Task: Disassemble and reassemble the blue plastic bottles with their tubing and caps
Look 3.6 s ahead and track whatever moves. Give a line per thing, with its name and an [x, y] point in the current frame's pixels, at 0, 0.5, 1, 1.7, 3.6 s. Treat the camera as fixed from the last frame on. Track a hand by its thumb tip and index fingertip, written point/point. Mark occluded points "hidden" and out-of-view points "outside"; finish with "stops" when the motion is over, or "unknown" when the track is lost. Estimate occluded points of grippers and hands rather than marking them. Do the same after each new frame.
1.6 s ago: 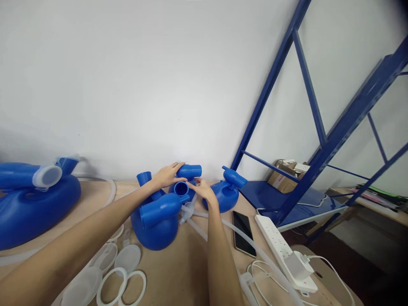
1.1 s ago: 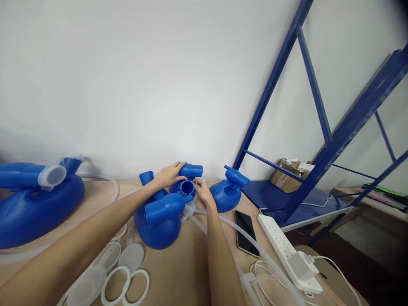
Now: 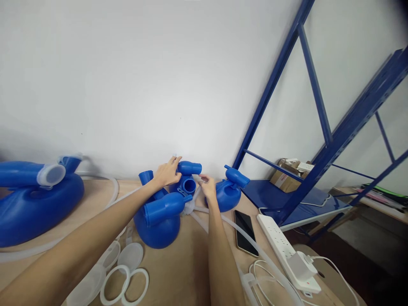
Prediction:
translucent corrugated tube: [198, 189] [209, 179] [207, 174] hidden [79, 55]
left hand: [177, 171]/[181, 156] [181, 176]/[182, 158] [182, 181]/[180, 158] [107, 108]/[118, 88] outside
right hand: [198, 180]/[197, 175] [213, 167]/[225, 157] [208, 161]/[216, 140] [247, 177]/[291, 128] [197, 180]/[202, 174]

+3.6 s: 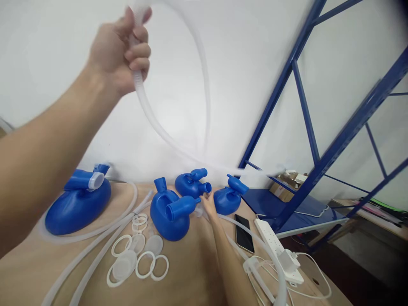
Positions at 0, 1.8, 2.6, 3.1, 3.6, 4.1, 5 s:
translucent corrugated tube: [150, 115] [83, 305] [166, 191] [98, 294] outside [206, 282] [213, 303]
left hand: [134, 11]/[151, 12] [84, 174]/[83, 171] [114, 232]/[111, 214] [121, 190]/[124, 179] unknown
right hand: [205, 187]/[208, 182] [246, 142]/[246, 135] [216, 242]/[213, 231] [206, 248]/[206, 222] [179, 237]/[186, 212] [219, 236]/[217, 220] [204, 223]/[203, 215]

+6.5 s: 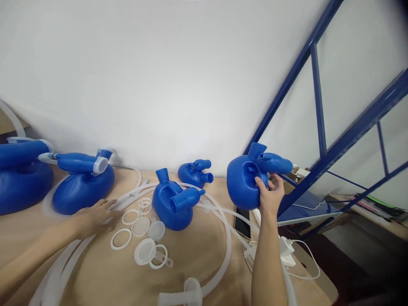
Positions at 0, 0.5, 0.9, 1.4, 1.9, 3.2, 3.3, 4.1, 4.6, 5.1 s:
blue plastic bottle: [250, 178] [197, 201] [225, 169] [227, 186] [225, 184] [236, 189] stops
blue plastic bottle: [173, 204] [173, 204] [173, 204] [173, 204] [182, 197] [193, 198] [191, 199] [206, 174] [200, 177] [186, 173]
left hand: [108, 223]/[118, 216] [158, 201]/[165, 170] [151, 204]/[161, 173] [164, 216]/[170, 197] [182, 223]/[175, 196] [185, 222]/[180, 198] [185, 227]/[179, 197] [201, 192]/[196, 168] [193, 189]/[189, 175] [103, 163]/[91, 148]
right hand: [254, 177]/[267, 172] [215, 218]/[214, 205] [238, 179]/[240, 176] [231, 182]/[236, 176] [219, 180]/[219, 176] [205, 187]/[204, 187] [202, 190]/[200, 191] unknown

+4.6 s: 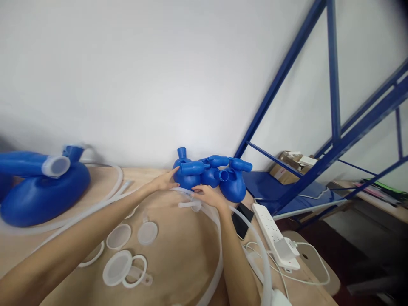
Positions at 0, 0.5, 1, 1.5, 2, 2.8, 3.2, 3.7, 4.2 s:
blue plastic bottle: [187, 173] [162, 171] stops
blue plastic bottle: [45, 191] [45, 191] [31, 174] [109, 213] [104, 184] [89, 189] [85, 191] [79, 193] [81, 193]
translucent corrugated tube: [117, 184] [117, 184] [108, 183] [142, 144] [141, 147] [139, 207] [142, 211] [140, 216] [140, 216]
translucent plastic cap: [57, 167] [57, 167] [21, 156] [85, 210] [87, 165] [97, 183] [92, 186] [66, 176] [62, 185]
small white plastic ring: hidden [59, 148] [46, 122] [171, 169] [157, 169] [142, 173] [140, 179] [144, 183] [144, 174]
left hand: [182, 185]/[179, 170] [53, 163]/[36, 145] [29, 163]/[23, 136] [86, 216]/[106, 178] [97, 173]/[71, 132] [101, 185]/[89, 143] [98, 185]/[89, 144] [78, 174]/[68, 137] [79, 177]/[64, 139]
right hand: [191, 195]/[190, 190] [120, 278]/[85, 263] [128, 213]/[127, 191] [160, 176]/[172, 156] [142, 170]/[158, 160] [130, 177]/[132, 177] [127, 179]/[129, 180] [145, 187]/[127, 162] [153, 183]/[136, 157]

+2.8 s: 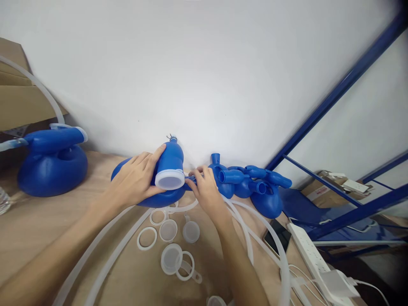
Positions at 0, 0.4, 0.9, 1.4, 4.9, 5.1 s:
blue plastic bottle: [153, 183] [153, 184] [148, 186] [149, 186] [141, 204] [154, 198]
translucent corrugated tube: [188, 207] [191, 211] [191, 216] [189, 215] [190, 225] [193, 227]
translucent plastic cap: [170, 180] [167, 183] [149, 171] [143, 178] [127, 170] [144, 171]
small white plastic ring: [197, 176] [200, 182] [200, 186] [201, 178] [173, 251] [173, 251]
left hand: [173, 183]/[166, 144] [171, 183]/[166, 145] [157, 171]/[152, 137] [155, 173]/[146, 138] [158, 178]/[151, 140] [162, 191]/[154, 140]
right hand: [187, 178]/[186, 177] [188, 180]/[189, 181] [198, 189]/[188, 164] [205, 186]/[196, 160] [184, 195]/[191, 186] [189, 188]/[197, 183]

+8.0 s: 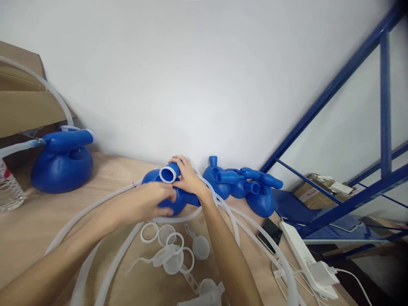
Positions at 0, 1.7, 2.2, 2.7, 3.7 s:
translucent plastic cap: [165, 255] [151, 273] stops
white plastic ring: [168, 174] [167, 235] stops
left hand: [167, 207]/[169, 204] [165, 173]/[171, 165] [167, 173]/[172, 166] [166, 174]/[172, 165] [172, 171]/[170, 168]
right hand: [168, 182]/[167, 164] [181, 152]/[180, 160] [184, 151]/[182, 157] [188, 153]/[184, 156] [180, 173]/[196, 169]

